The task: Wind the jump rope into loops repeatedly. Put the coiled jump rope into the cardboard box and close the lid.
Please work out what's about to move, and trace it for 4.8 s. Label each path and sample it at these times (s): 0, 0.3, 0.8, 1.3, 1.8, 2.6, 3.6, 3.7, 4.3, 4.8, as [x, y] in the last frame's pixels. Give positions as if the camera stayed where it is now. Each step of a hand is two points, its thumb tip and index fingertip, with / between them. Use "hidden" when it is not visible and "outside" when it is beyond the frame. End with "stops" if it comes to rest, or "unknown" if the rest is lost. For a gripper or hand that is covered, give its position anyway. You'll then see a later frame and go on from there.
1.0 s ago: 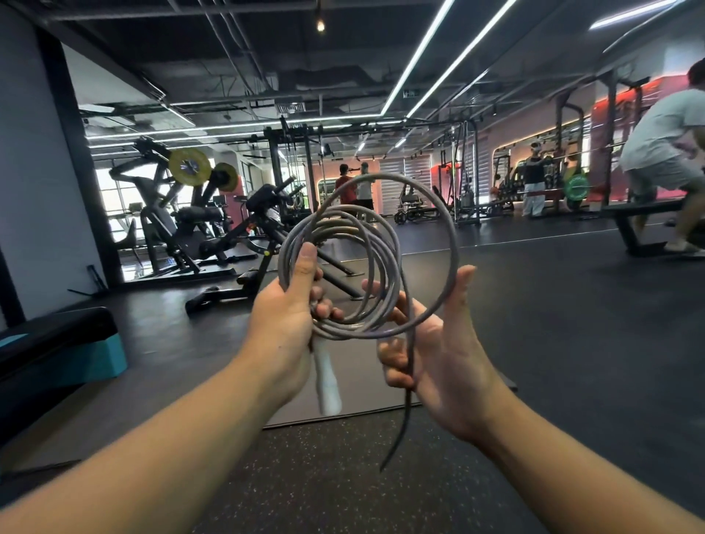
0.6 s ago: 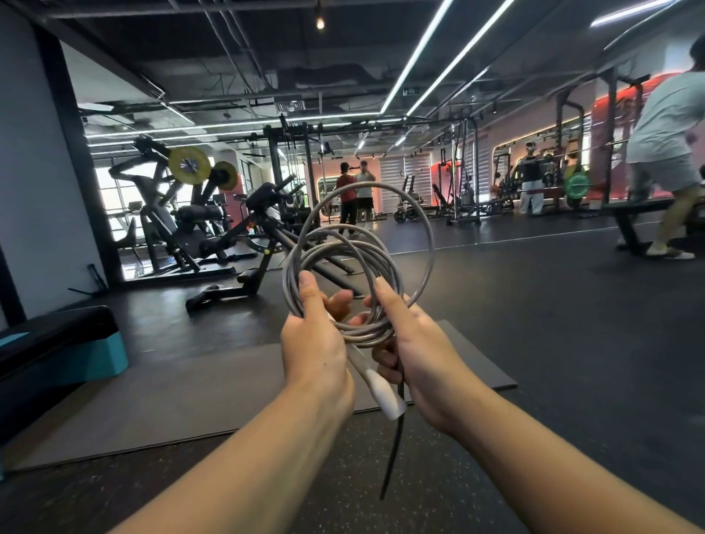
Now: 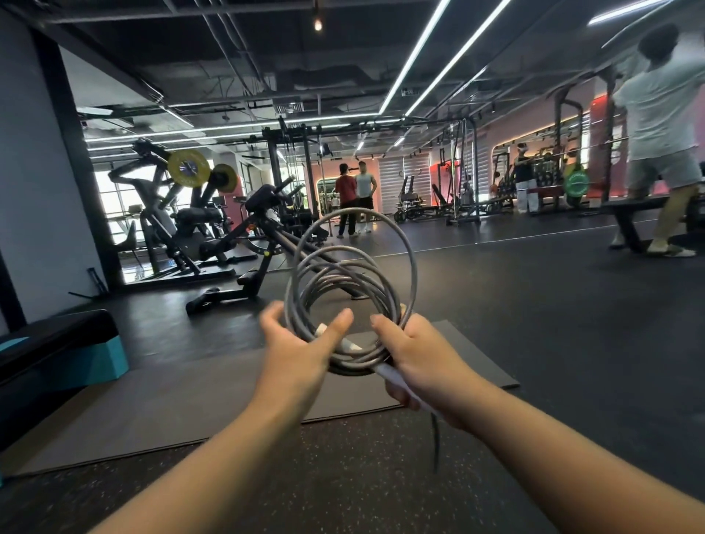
gray jump rope with white handle: [346, 308] [326, 384] [314, 436] [312, 419] [319, 380] [366, 381] [339, 414] [330, 426] outside hidden
left hand: [352, 312]/[300, 290] [352, 354]/[387, 260] [376, 398]/[337, 384] [366, 404]/[324, 396] [364, 335]/[351, 341] [354, 359]/[291, 299] [325, 398]/[326, 390] [319, 401]/[317, 397] outside unknown
right hand: [373, 317]/[374, 341] [353, 357]/[367, 353] [345, 326]/[353, 323] [343, 316]/[369, 336] [438, 262]/[398, 308] [375, 333]/[365, 354] [336, 359]/[336, 379] [326, 372]/[328, 384] outside unknown

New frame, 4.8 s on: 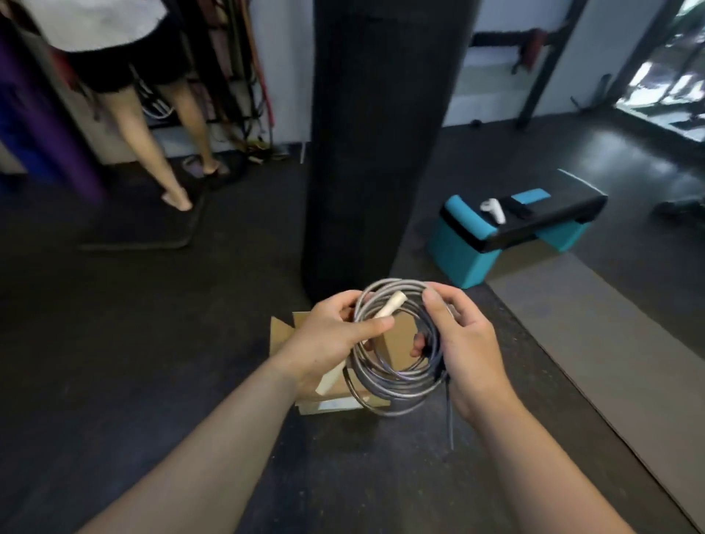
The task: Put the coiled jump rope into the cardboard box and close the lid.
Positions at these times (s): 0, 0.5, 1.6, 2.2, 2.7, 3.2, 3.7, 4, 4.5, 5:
gray jump rope with white handle: [394, 344] [340, 292] [340, 374] [342, 351] [342, 351] [342, 351] [342, 351] [342, 351] hidden hidden
brown cardboard box: [352, 363] [352, 363] [352, 363] [347, 330] [350, 342] [347, 366] [346, 347] [347, 345] [345, 353] [345, 357]
left hand: [385, 324]/[381, 303] [331, 278]/[328, 266] [332, 361]/[324, 357] [311, 316]/[294, 315] [329, 344]/[319, 343] [337, 372]/[330, 358] [355, 353]/[343, 337] [347, 399]/[361, 360] [332, 357]/[337, 342] [334, 361]/[336, 346]
right hand: [419, 291]/[408, 291] [357, 259]/[347, 257] [343, 353]/[345, 352] [384, 318]/[386, 318] [372, 341]/[381, 329] [355, 363]/[359, 357] [355, 342]/[355, 334] [348, 326]/[349, 305] [354, 359]/[347, 347] [358, 362]/[349, 353]

